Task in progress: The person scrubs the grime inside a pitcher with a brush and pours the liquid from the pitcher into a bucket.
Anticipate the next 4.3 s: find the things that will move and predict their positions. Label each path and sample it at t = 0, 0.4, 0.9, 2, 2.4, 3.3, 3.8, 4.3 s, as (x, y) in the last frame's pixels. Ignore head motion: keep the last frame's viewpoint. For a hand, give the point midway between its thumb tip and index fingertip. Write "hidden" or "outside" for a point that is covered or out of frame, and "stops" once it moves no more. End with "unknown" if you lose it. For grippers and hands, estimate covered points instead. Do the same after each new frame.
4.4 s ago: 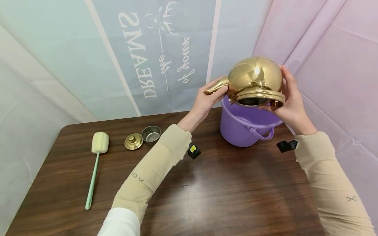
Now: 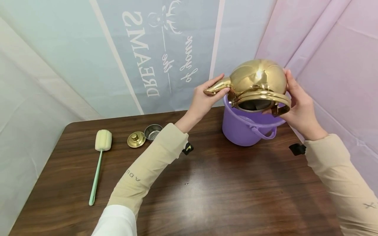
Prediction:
gold metal teapot pitcher: (258, 84) (248, 89) (234, 101) (204, 129) (197, 137) (190, 152) (187, 159) hidden
left hand: (229, 82) (222, 82) (208, 92) (178, 126) (173, 134) (167, 151) (167, 159) unknown
right hand: (283, 92) (277, 95) (260, 107) (228, 128) (220, 134) (210, 149) (206, 155) unknown

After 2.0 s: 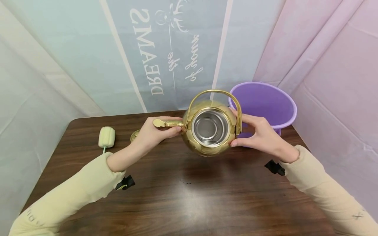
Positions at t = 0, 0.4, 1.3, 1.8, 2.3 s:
gold metal teapot pitcher: (209, 128) (202, 136) (194, 152) (191, 159) hidden
left hand: (183, 125) (178, 133) (171, 150) (170, 157) unknown
right hand: (233, 129) (225, 134) (214, 149) (210, 155) unknown

